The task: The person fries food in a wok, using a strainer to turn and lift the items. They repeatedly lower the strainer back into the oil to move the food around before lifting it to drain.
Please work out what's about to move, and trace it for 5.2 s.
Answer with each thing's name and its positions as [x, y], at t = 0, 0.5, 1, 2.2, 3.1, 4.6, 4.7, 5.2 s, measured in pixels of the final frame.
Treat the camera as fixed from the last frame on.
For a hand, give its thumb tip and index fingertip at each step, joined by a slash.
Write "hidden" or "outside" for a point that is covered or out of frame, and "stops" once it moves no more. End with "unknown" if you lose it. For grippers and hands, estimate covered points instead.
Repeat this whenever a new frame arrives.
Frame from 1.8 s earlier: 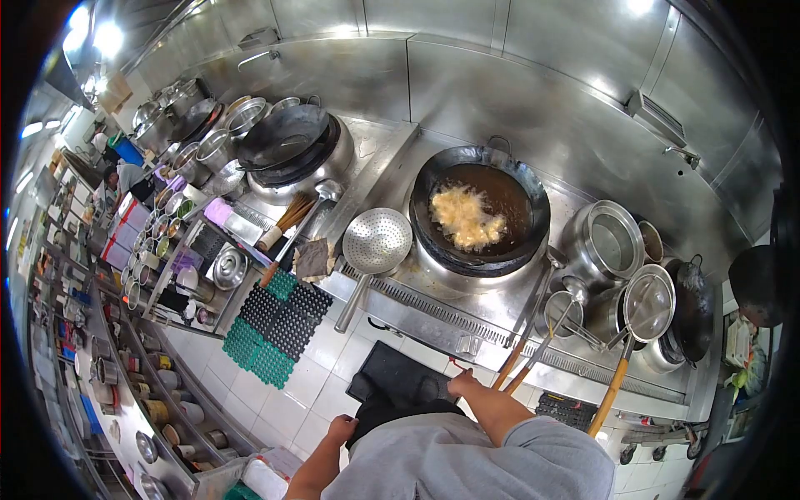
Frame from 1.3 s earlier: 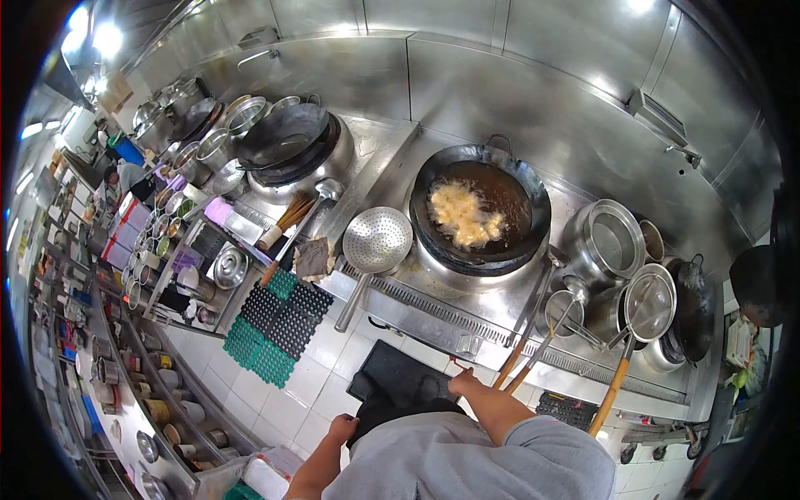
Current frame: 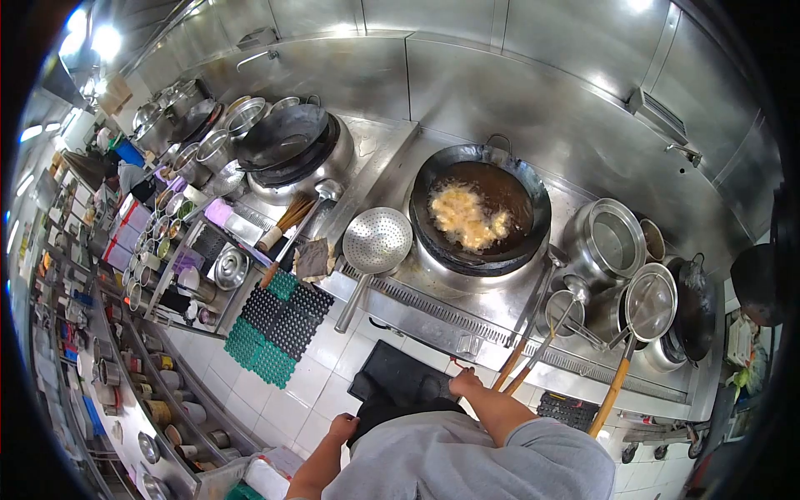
metal-handled mesh strainer: [651, 302] [651, 302] [651, 302] [651, 302] [512, 215] [509, 197] [507, 193] [486, 186]
golden battered food pieces: [468, 216] [468, 216] [468, 216] [468, 216] [468, 216] [466, 196] [465, 196] [451, 201]
left hand: [359, 418]/[355, 420] [359, 419]/[355, 421] [358, 411]/[352, 412] [342, 369]/[338, 372] [340, 383]/[336, 382] [334, 386]/[330, 388] stops
right hand: [453, 380]/[469, 371] [452, 378]/[468, 370] [439, 385]/[450, 384] [614, 347]/[607, 347] [531, 294]/[530, 300] [523, 264]/[526, 268] [526, 262]/[527, 268] [518, 260]/[520, 263]

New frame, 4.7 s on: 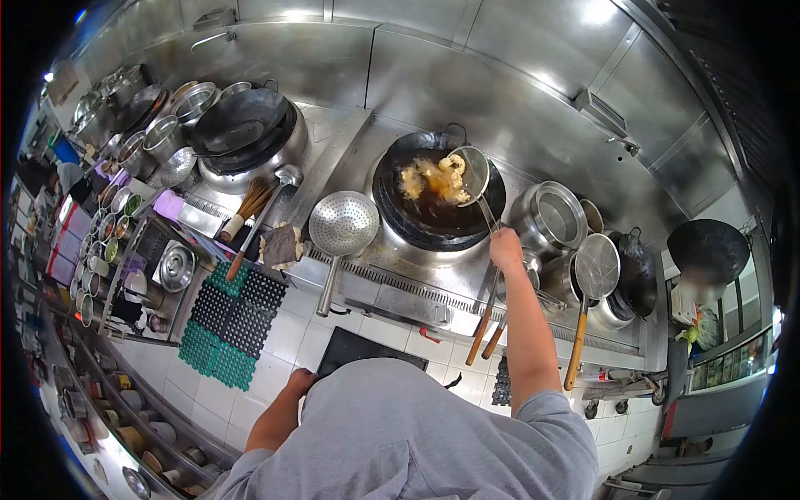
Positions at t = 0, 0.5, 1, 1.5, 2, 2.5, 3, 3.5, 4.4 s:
metal-handled mesh strainer: [466, 176] [450, 170] [473, 167] [457, 191] [442, 178] [464, 180] [453, 170] [488, 176] [441, 184]
golden battered food pieces: [436, 177] [433, 181] [431, 183] [428, 184] [422, 170] [440, 185] [434, 191] [434, 191] [424, 178]
right hand: [497, 233]/[497, 238] [498, 229]/[498, 232] [521, 239]/[521, 239] [482, 242]/[479, 247] [472, 236]/[467, 239] [501, 241]/[498, 245] [505, 234]/[506, 235] [529, 241]/[531, 240] [466, 240]/[462, 242]

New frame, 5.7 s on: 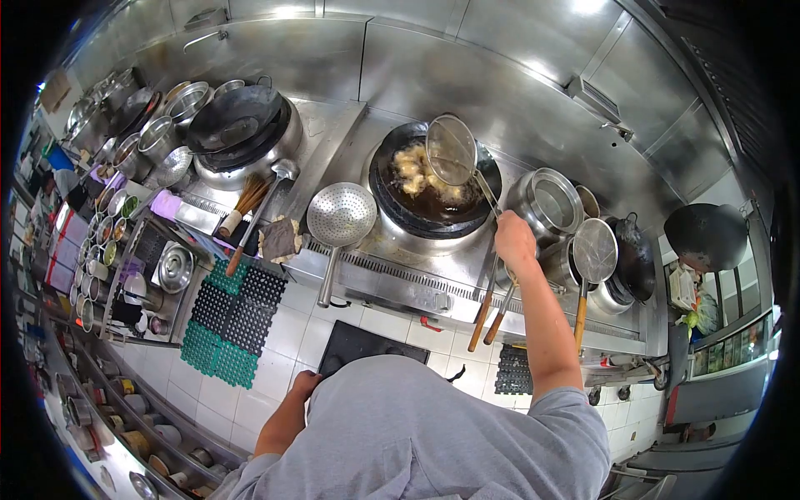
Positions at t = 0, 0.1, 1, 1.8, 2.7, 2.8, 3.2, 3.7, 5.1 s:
metal-handled mesh strainer: [451, 151] [453, 152] [444, 168] [453, 164] [494, 163] [489, 172] [453, 185] [444, 173] [439, 160]
golden battered food pieces: [422, 174] [422, 174] [420, 168] [428, 180] [437, 185] [437, 185] [426, 187] [429, 171] [431, 183]
right hand: [507, 223]/[505, 222] [511, 223]/[510, 222] [471, 223]/[469, 226] [498, 223]/[497, 225] [528, 227]/[528, 226] [524, 230]/[525, 231] [485, 244]/[482, 247] [479, 232]/[475, 234] [500, 243]/[499, 244]

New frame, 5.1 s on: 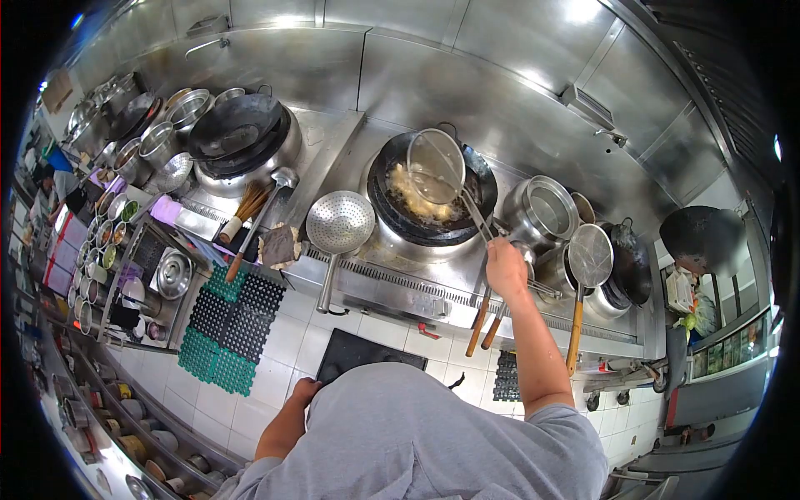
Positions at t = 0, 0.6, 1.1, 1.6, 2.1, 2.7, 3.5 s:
metal-handled mesh strainer: [436, 167] [438, 174] [480, 185] [439, 185] [441, 175] [457, 168] [476, 147]
golden battered food pieces: [420, 196] [420, 196] [420, 196] [424, 174] [429, 170] [434, 175] [436, 184]
right hand: [496, 248]/[495, 249] [497, 248]/[497, 246] [516, 234]/[518, 234] [466, 235]/[464, 239] [478, 233]/[474, 235] [502, 223]/[502, 223] [496, 235]/[494, 235]

